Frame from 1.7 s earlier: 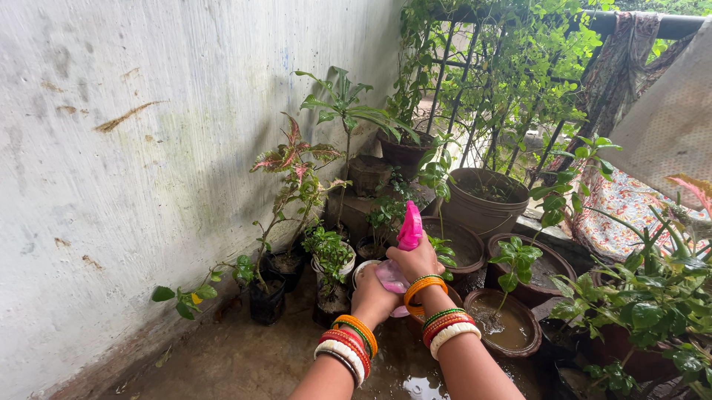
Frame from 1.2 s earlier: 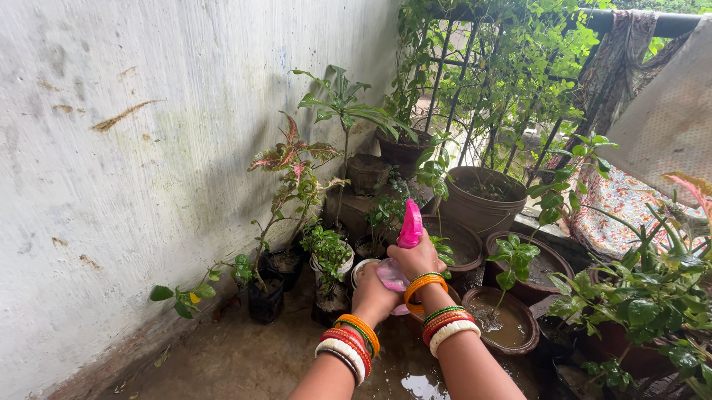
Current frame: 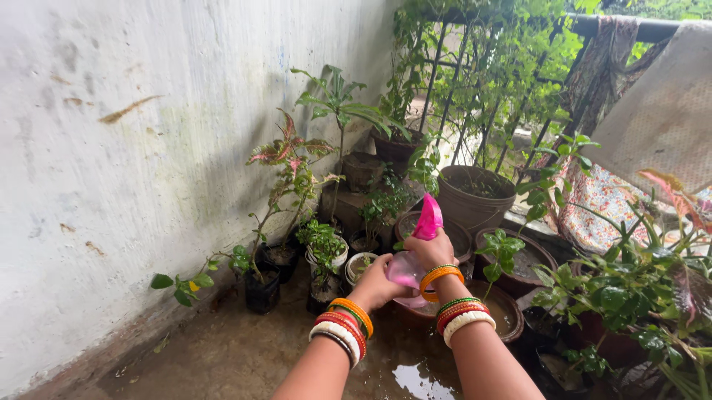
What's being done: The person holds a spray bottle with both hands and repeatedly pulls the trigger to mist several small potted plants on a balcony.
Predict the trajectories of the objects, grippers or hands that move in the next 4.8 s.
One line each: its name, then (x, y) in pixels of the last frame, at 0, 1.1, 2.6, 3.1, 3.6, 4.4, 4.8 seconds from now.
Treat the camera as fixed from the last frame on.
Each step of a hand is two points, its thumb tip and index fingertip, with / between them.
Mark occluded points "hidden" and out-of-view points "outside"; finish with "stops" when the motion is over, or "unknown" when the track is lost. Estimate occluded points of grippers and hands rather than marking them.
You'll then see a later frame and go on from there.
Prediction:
pink spray bottle: (417, 253) (414, 262) (398, 277) (401, 273) (403, 273) (404, 270) (413, 265)
left hand: (415, 294)/(398, 259) (382, 275)/(384, 273) (372, 285)/(367, 277) (367, 282)/(364, 274) (368, 281)/(365, 273) (373, 280)/(371, 274) (374, 281)/(370, 274)
right hand: (409, 245)/(421, 237) (407, 251)/(415, 246) (388, 266)/(393, 256) (393, 263)/(397, 249) (394, 262)/(400, 252) (396, 260)/(404, 253) (408, 253)/(417, 245)

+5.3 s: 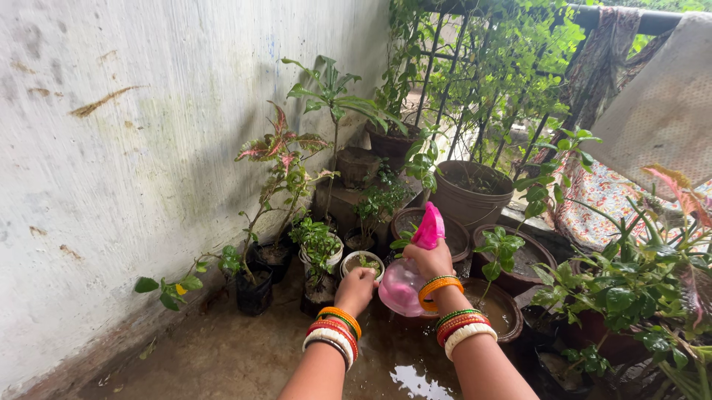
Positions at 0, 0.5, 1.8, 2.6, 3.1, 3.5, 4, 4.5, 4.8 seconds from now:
pink spray bottle: (415, 264) (448, 247) (452, 257) (441, 256) (438, 249) (437, 251) (423, 251) (417, 248) (416, 249)
left hand: (373, 272)/(374, 277) (451, 292)/(428, 237) (463, 286)/(437, 247) (458, 284)/(437, 254) (446, 284)/(432, 249) (442, 289)/(442, 249) (428, 287)/(421, 246) (424, 287)/(410, 243) (423, 288)/(410, 244)
right hand: (407, 252)/(418, 242) (435, 236)/(448, 220) (438, 247)/(455, 231) (428, 250)/(443, 235) (420, 242)/(438, 222) (427, 244)/(441, 209) (411, 241)/(427, 216) (406, 240)/(423, 220) (403, 241)/(420, 219)

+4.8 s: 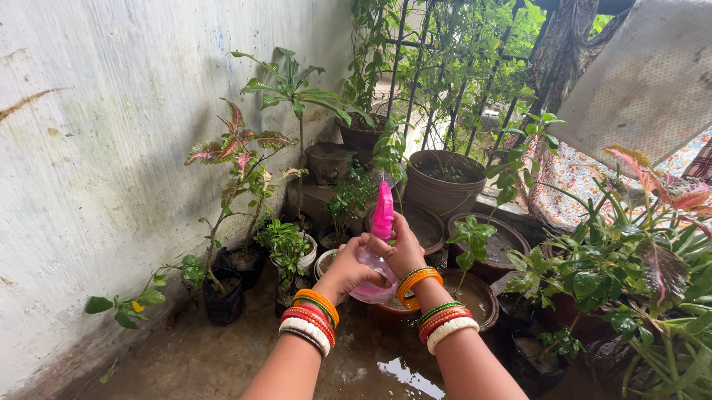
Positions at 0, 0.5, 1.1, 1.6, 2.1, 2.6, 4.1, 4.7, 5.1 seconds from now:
pink spray bottle: (378, 246) (377, 254) (372, 267) (370, 267) (370, 266) (370, 265) (394, 258) (395, 259) (402, 262)
left hand: (385, 287)/(373, 241) (382, 293)/(372, 249) (383, 302)/(379, 277) (383, 300)/(368, 270) (383, 299)/(366, 268) (382, 298)/(364, 266) (409, 298)/(389, 257) (407, 300)/(386, 257) (404, 304)/(402, 260)
right hand: (364, 239)/(383, 214) (363, 246)/(381, 221) (357, 266)/(369, 237) (355, 266)/(365, 240) (357, 264)/(365, 239) (356, 263)/(365, 239) (381, 254)/(394, 230) (381, 255)/(390, 230) (386, 257)/(399, 226)

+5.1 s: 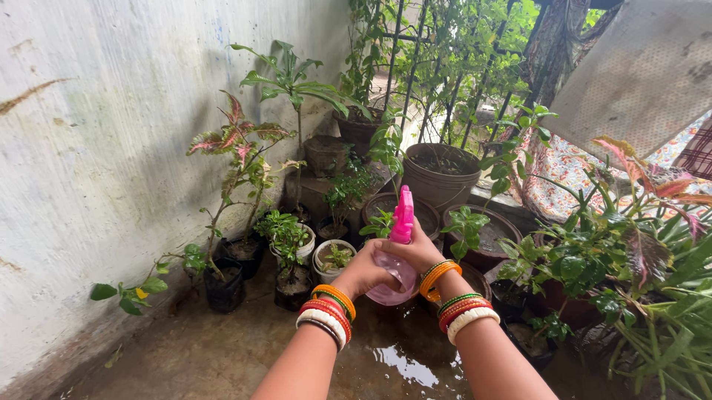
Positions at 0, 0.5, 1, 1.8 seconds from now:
pink spray bottle: (396, 249) (398, 277) (394, 277) (386, 285)
left hand: (398, 289)/(396, 247) (408, 306)/(397, 262) (405, 305)/(376, 254) (399, 312)/(377, 277)
right hand: (381, 244)/(394, 214) (385, 267)/(395, 249) (382, 268)/(390, 248) (373, 278)/(385, 258)

